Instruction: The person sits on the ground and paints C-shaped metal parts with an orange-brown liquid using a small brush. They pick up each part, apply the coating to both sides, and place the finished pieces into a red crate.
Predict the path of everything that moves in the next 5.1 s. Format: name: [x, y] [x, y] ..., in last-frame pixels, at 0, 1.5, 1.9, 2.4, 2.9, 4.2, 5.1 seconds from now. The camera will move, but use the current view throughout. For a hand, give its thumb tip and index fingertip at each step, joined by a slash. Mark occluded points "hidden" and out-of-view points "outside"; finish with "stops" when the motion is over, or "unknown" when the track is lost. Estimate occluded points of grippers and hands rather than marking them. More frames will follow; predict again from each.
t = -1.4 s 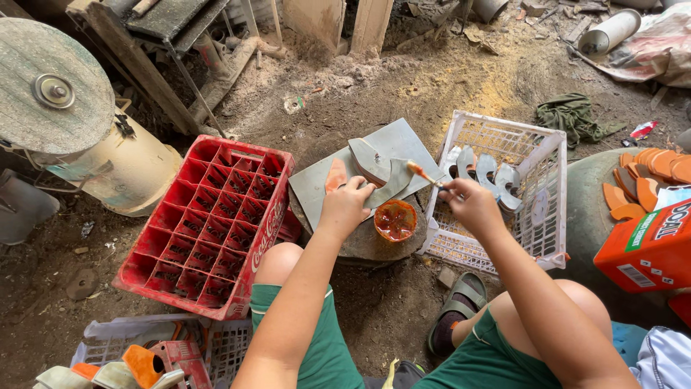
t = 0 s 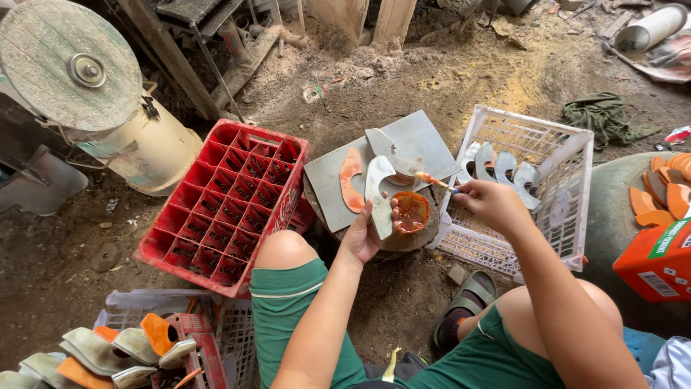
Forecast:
grey C-shaped piece: [375, 192] [399, 193] [407, 200] [402, 194] [384, 186] [399, 191] [404, 198]
small brush: [443, 185] [444, 188] [430, 199] [449, 180] [431, 209] [436, 188] [448, 179]
left hand: [369, 201]/[385, 195] [392, 202]/[411, 200] [398, 207]/[416, 204] [395, 206]/[414, 202] [376, 200]/[395, 193] [393, 206]/[411, 199] [392, 210]/[414, 207]
right hand: [459, 200]/[460, 193] [446, 203]/[447, 197] [442, 206]/[442, 199] [452, 195]/[453, 193] [441, 215]/[444, 211] [437, 207]/[438, 201] [449, 198]/[450, 191]

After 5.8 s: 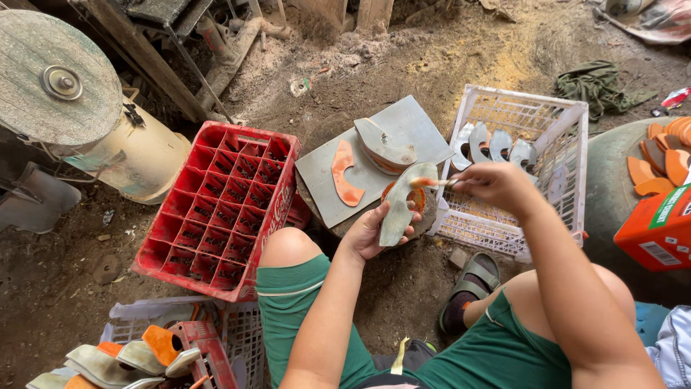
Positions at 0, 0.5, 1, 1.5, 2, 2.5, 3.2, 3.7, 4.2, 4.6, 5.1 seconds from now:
grey C-shaped piece: [399, 199] [401, 198] [378, 190] [326, 169] [364, 178] [371, 182] [383, 191] [389, 201] [315, 137] [219, 150] [176, 108]
small brush: [441, 183] [442, 181] [436, 173] [428, 195] [437, 161] [414, 180] [414, 190] [426, 193] [429, 196] [432, 204] [418, 212]
left hand: [384, 202]/[411, 204] [384, 205]/[411, 208] [361, 200]/[385, 198] [312, 179]/[335, 176] [349, 190]/[375, 184] [353, 194]/[381, 192] [367, 197]/[391, 198] [373, 205]/[396, 207] [301, 181]/[298, 144] [188, 146]/[200, 121] [179, 137]/[191, 130]
right hand: [454, 192]/[453, 184] [454, 191]/[453, 186] [446, 182]/[449, 184] [440, 199]/[443, 190] [446, 169]/[443, 172] [436, 181]/[437, 179] [437, 186]/[440, 180] [437, 190]/[442, 184] [442, 196]/[437, 185] [441, 206]/[446, 187] [430, 185]/[432, 174]

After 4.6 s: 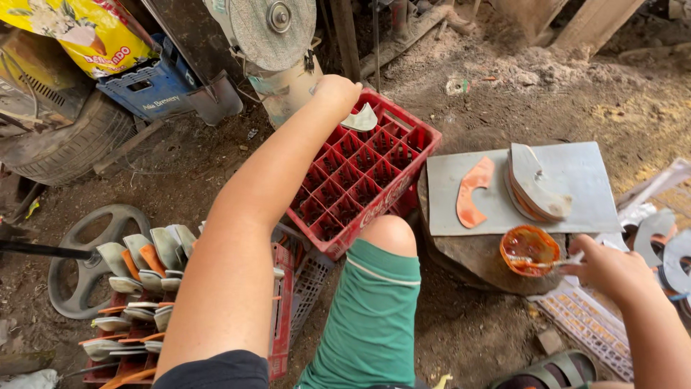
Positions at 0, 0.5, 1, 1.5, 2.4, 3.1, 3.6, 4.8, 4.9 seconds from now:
grey C-shaped piece: [362, 119] [339, 65] [331, 77] [345, 74] [359, 109] [351, 99] stops
small brush: [551, 264] [536, 272] stops
left hand: [339, 106]/[357, 86] [331, 93]/[342, 90] [336, 91]/[340, 97] [357, 97]/[356, 93] [341, 104]/[375, 80] [343, 104]/[347, 59] [343, 110]/[319, 76] [335, 75]/[339, 76] [335, 73]/[335, 71]
right hand: [560, 271]/[577, 253] [559, 242]/[567, 232] [534, 224]/[535, 216] [462, 165]/[462, 159] [382, 108]/[384, 104] [384, 108]/[385, 106] [383, 108]/[383, 106] [381, 109]/[383, 107] [383, 104]/[385, 102]

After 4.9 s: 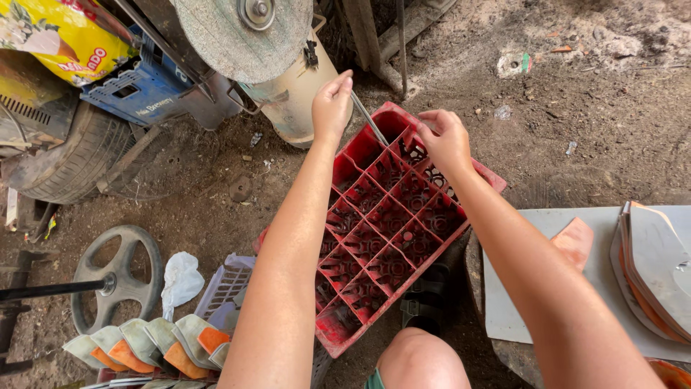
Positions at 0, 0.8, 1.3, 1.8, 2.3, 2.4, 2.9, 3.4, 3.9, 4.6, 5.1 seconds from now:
grey C-shaped piece: [367, 117] [383, 200] stops
orange C-shaped piece: [571, 245] [546, 284] [572, 238] [600, 318] [619, 328] [624, 329] [615, 326] [646, 363] [674, 384] [657, 347] [663, 364]
small brush: outside outside outside [668, 385] [667, 374] [681, 376] outside outside outside outside outside
left hand: [347, 80]/[347, 72] [550, 297]/[531, 272] [560, 254]/[537, 238] [594, 325]/[595, 320] [603, 346]/[593, 327] [605, 349]/[592, 329] [588, 339]/[599, 337] [610, 347]/[628, 362] [639, 367]/[651, 378] [611, 334]/[630, 348] [616, 347]/[635, 359]
right hand: [419, 125]/[421, 119] outside outside outside outside outside outside outside outside outside outside

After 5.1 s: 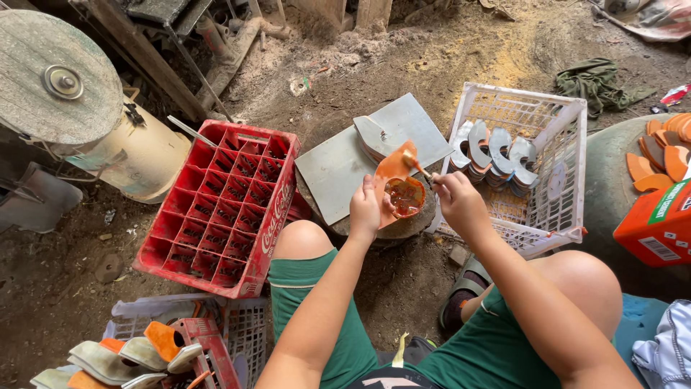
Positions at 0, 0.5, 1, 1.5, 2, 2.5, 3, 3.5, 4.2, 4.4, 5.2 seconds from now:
orange C-shaped piece: [389, 173] [392, 177] [376, 170] [385, 171] [390, 181] [387, 179] [381, 150] [387, 166] [398, 164] [394, 166] [386, 172]
small brush: [425, 174] [425, 175] [438, 174] [435, 161] [432, 173] [415, 182] [423, 187] [427, 178] [426, 177] [423, 187] [435, 171]
left hand: [368, 176]/[385, 183] [368, 175]/[386, 189] [351, 174]/[375, 184] [361, 174]/[380, 182] [367, 176]/[386, 187] [366, 186]/[379, 190] [372, 166]/[374, 167] [376, 204]/[371, 183] [380, 202]/[382, 180] [378, 205]/[381, 181] [372, 206]/[373, 187]
right hand: [441, 183]/[441, 176] [427, 190]/[426, 186] [447, 186]/[450, 181] [443, 176]/[442, 169] [445, 184]/[440, 178] [423, 191]/[422, 182] [431, 192]/[439, 185] [441, 187]/[444, 187] [439, 190]/[438, 187] [445, 189]/[443, 186] [443, 181]/[449, 180]

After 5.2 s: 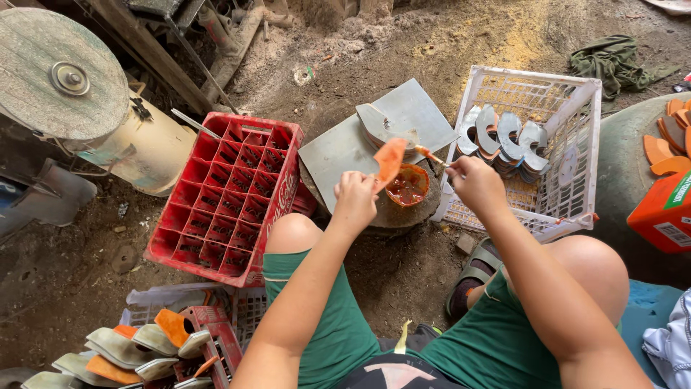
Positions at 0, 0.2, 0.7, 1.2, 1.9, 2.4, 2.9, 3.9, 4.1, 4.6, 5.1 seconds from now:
orange C-shaped piece: [389, 162] [384, 157] [393, 160] [403, 159] [403, 159] [402, 156] [393, 146] [393, 151] [404, 158] [398, 151] [401, 143]
small brush: [438, 161] [423, 182] [427, 173] [437, 153] [430, 159] [449, 146] [417, 179] [412, 182] [436, 154] [451, 140] [452, 136]
left hand: [374, 197]/[375, 177] [372, 196]/[369, 170] [379, 198]/[381, 174] [384, 194]/[387, 173] [386, 195]/[389, 172] [388, 195]/[388, 171] [382, 189]/[378, 165] [385, 188]/[372, 155] [390, 193]/[381, 161] [386, 191]/[375, 161] [397, 183]/[380, 159]
right hand: [446, 171]/[452, 170] [433, 188]/[438, 186] [437, 179]/[443, 176] [440, 171]/[443, 169] [440, 169]/[442, 166] [457, 157]/[462, 153] [431, 186]/[434, 181] [425, 190]/[429, 188] [441, 170]/[443, 169] [458, 155]/[460, 152] [457, 147]/[458, 153]

